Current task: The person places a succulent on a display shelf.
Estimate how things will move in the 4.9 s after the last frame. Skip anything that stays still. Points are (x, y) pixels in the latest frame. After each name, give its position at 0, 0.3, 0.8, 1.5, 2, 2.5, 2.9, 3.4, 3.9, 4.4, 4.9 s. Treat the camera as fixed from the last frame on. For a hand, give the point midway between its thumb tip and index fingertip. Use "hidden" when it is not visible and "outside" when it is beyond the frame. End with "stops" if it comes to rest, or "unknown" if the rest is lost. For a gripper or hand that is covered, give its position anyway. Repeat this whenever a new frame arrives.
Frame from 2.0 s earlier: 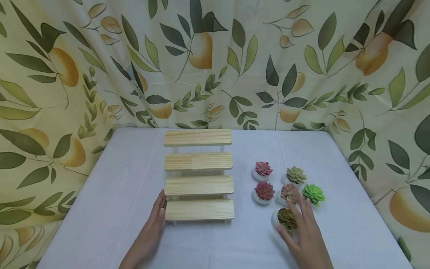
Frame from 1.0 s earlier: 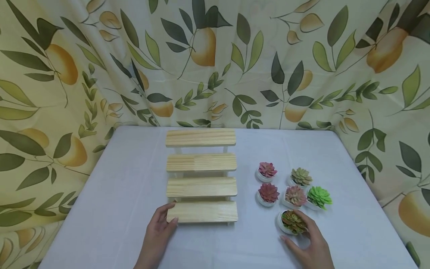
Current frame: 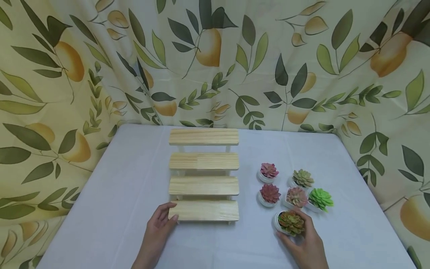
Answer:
olive-brown succulent in round white pot: (290, 223) (290, 223) (287, 216) (267, 190) (251, 168) (229, 146) (213, 131) (191, 126) stops
right hand: (293, 219) (293, 220) (288, 214) (267, 189) (252, 169) (232, 148) (218, 133) (196, 129) (196, 131) (198, 131) (227, 136)

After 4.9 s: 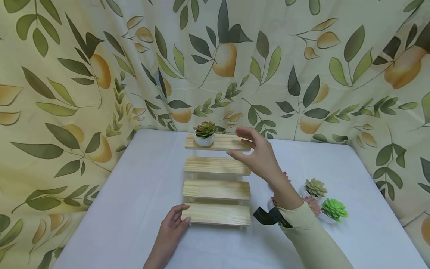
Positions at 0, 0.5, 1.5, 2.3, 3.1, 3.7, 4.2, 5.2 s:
bright green succulent in square white pot: (333, 211) (333, 211) (333, 211) (333, 211) (334, 210) (334, 210) (334, 211) (341, 188)
right hand: (240, 141) (268, 160) (348, 197) (343, 213) (336, 209) (336, 210) (335, 210) (342, 186)

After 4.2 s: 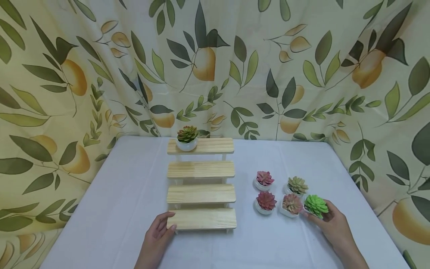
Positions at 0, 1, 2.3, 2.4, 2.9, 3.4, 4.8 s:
bright green succulent in square white pot: (314, 206) (319, 184) (252, 143) (248, 139) (231, 135) (221, 136) (221, 136)
right hand: (316, 206) (320, 182) (253, 144) (250, 141) (233, 135) (224, 137) (247, 147)

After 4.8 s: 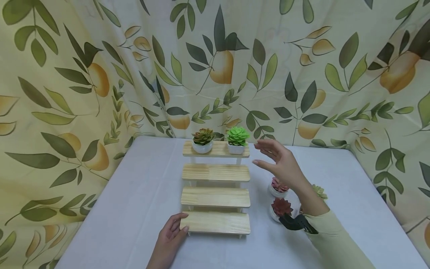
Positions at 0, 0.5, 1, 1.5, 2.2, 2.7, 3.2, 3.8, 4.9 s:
pale pink succulent in square white pot: (307, 214) (307, 214) (307, 214) (307, 214) (307, 214) (307, 214) (308, 214) (312, 211) (277, 184)
right hand: (263, 151) (292, 185) (318, 200) (324, 211) (316, 215) (313, 215) (313, 215) (318, 214) (283, 187)

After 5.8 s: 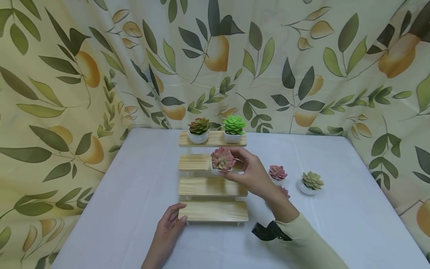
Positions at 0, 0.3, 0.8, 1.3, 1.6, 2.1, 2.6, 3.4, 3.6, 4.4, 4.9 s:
pale pink succulent in square white pot: (222, 160) (206, 159) (199, 156) stops
right hand: (230, 162) (214, 160) (207, 157) (207, 157) (207, 158) (213, 158) (249, 165) (290, 192) (294, 195) (285, 197) (279, 196)

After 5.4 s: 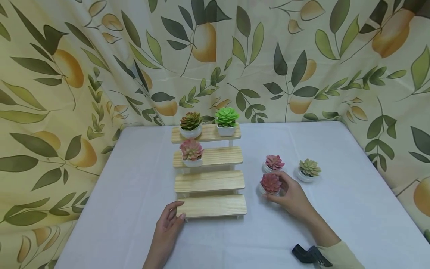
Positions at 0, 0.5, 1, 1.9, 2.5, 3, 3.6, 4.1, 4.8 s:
dark red succulent in round white pot: (270, 185) (267, 179) (262, 171) (248, 157) (233, 151) (227, 152) stops
right hand: (272, 185) (268, 179) (263, 172) (250, 158) (235, 152) (229, 153) (230, 151) (232, 152) (251, 155)

